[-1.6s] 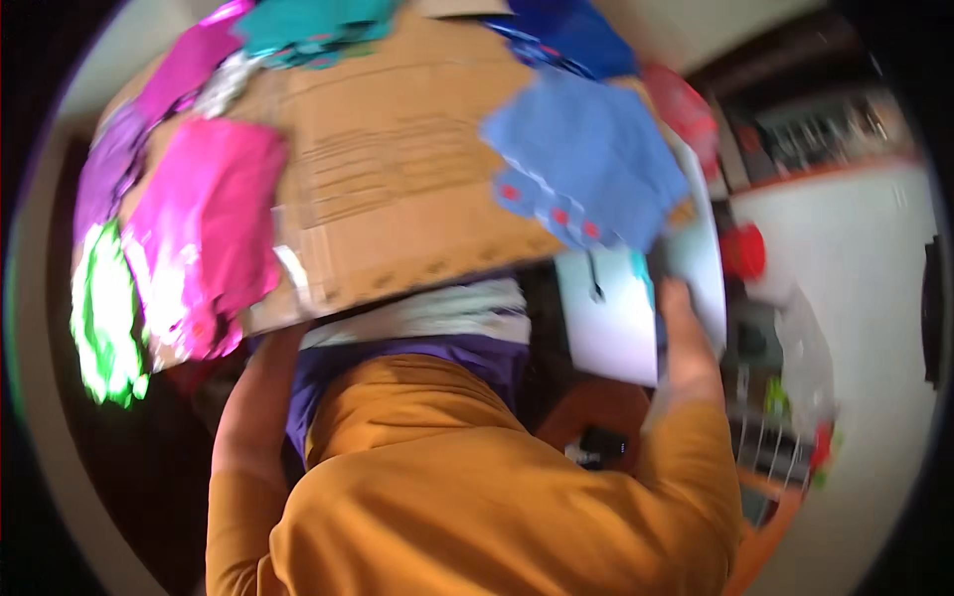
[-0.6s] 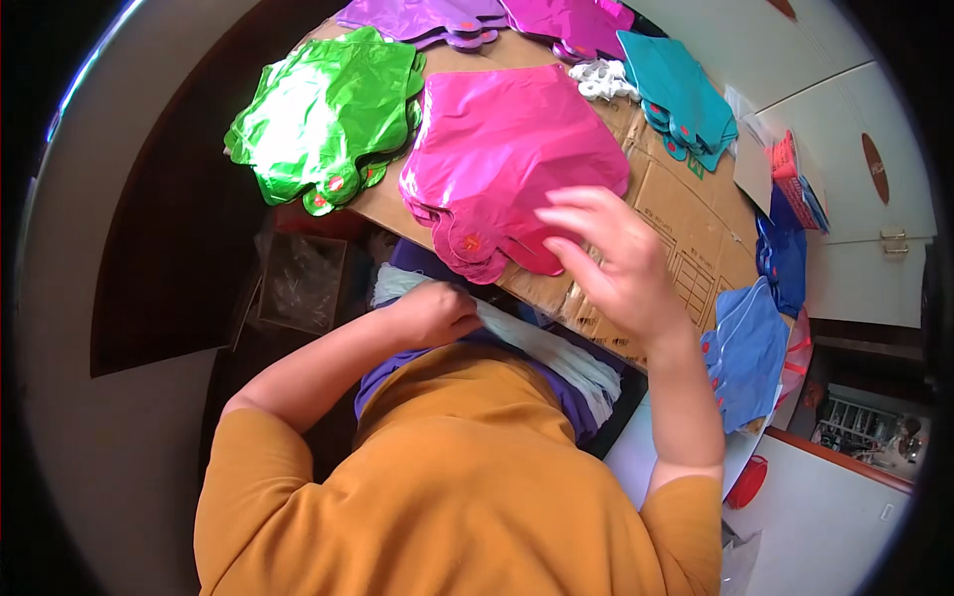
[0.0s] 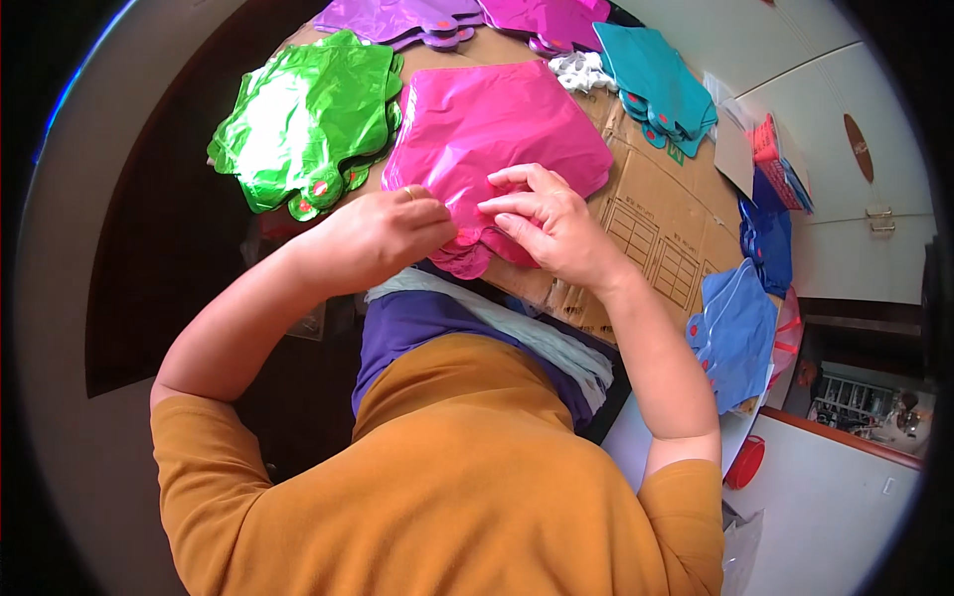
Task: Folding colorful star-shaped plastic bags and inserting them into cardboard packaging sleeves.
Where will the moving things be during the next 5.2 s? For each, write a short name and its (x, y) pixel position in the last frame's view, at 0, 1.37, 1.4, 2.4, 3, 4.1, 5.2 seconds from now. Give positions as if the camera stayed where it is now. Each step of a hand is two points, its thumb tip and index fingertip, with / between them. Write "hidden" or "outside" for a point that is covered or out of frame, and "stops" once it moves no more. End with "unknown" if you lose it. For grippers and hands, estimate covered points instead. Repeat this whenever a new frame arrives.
pink star-shaped foil bag: (496, 142) (500, 120) (502, 115) (660, 195) (646, 225) (628, 197) (628, 197)
green star-shaped foil bag: (307, 119) (307, 119) (307, 119) (307, 119) (307, 119) (300, 92) outside
left hand: (422, 249)/(454, 230) (443, 234)/(463, 206) (444, 231)/(464, 201) (456, 212)/(454, 141) (314, 213)/(319, 168) (313, 150)/(307, 130) (424, 41)/(438, 21)
right hand: (503, 218)/(487, 205) (513, 148)/(514, 149) (519, 139)/(518, 139) (662, 281)/(660, 261) (628, 333)/(634, 300) (330, 145)/(334, 139) outside

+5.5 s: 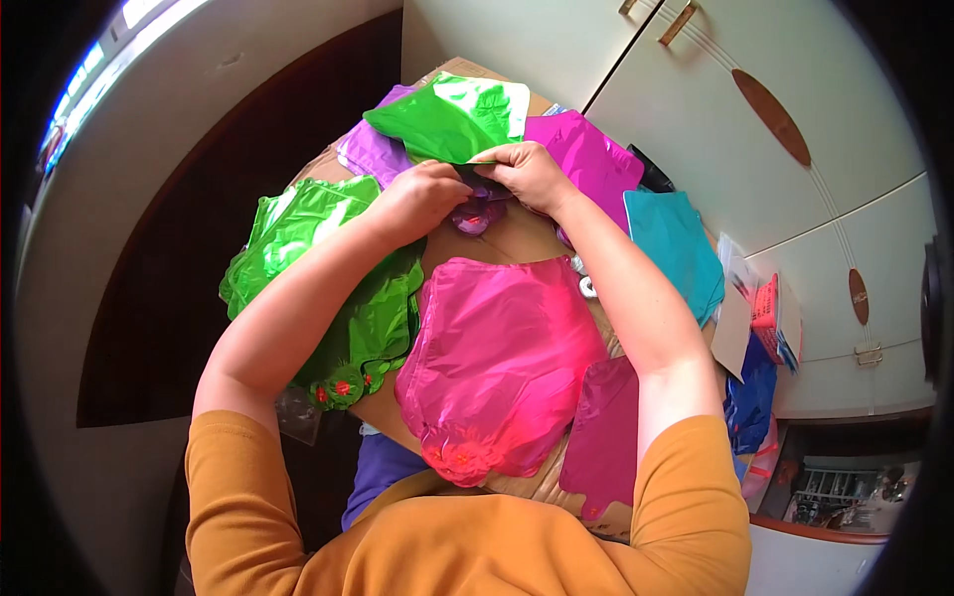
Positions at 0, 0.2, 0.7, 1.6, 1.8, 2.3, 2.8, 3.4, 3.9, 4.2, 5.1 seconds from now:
green star-shaped foil bag: (450, 118) (448, 122) (457, 123) (429, 113) (436, 103) (506, 117) (575, 139) (581, 147) (594, 149) (581, 141) (591, 140)
light purple star-shaped foil bag: (376, 148) (376, 148) (376, 148) (379, 151) (426, 140) (662, 54) (640, 149) (644, 155) (642, 152) (636, 154) (643, 151)
magenta star-shaped foil bag: (589, 161) (589, 161) (589, 161) (589, 161) (589, 161) (589, 161) (589, 161) (589, 161) (589, 161) (589, 161) (598, 197)
left hand: (459, 203)/(472, 191) (461, 192)/(461, 188) (462, 210)/(467, 200) (481, 179)/(490, 169) (448, 197)/(448, 181) (443, 197)/(444, 179) (562, 232)/(584, 229) (572, 219)/(572, 213) (579, 206)/(574, 209) (583, 199)/(583, 187) (589, 198)/(586, 183)
right hand: (479, 168)/(468, 163) (480, 175)/(467, 167) (485, 182)/(471, 175) (475, 166)/(474, 158) (470, 139)/(466, 132) (716, 22)/(717, 19) (590, 193)/(591, 188) (594, 202)/(589, 202) (600, 210)/(594, 203) (587, 206)/(588, 195) (594, 195)/(595, 187)

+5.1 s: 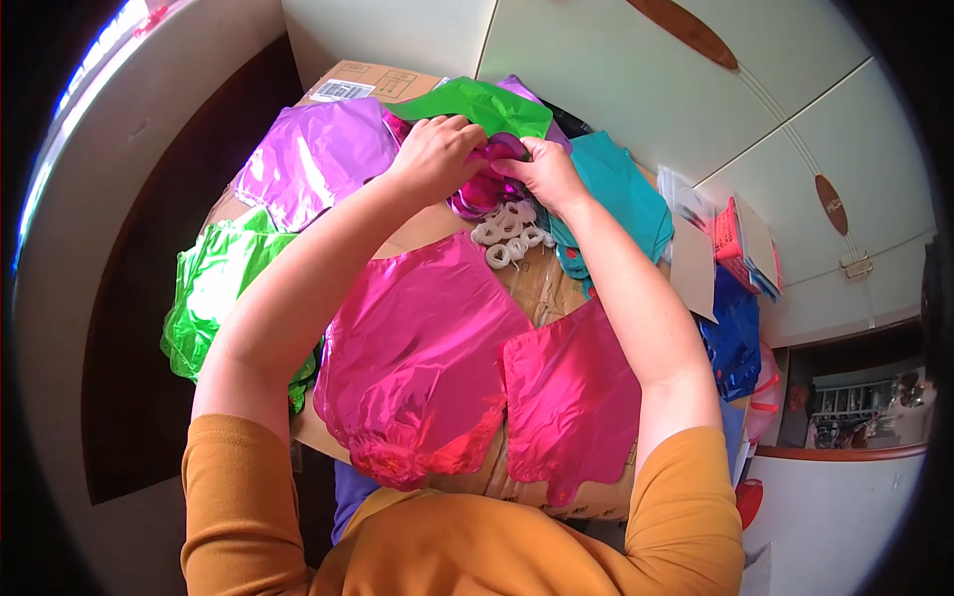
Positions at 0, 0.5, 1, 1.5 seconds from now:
light purple star-shaped foil bag: (529, 98) (533, 103) (530, 90) (592, 119)
magenta star-shaped foil bag: (484, 161) (489, 173) (478, 125) (557, 53)
left hand: (484, 165)/(478, 150) (488, 165)/(486, 158) (488, 183)/(500, 171) (469, 187)/(460, 147)
right hand: (490, 161)/(492, 152) (489, 173)/(485, 157) (495, 146)/(495, 144) (613, 40)/(617, 48)

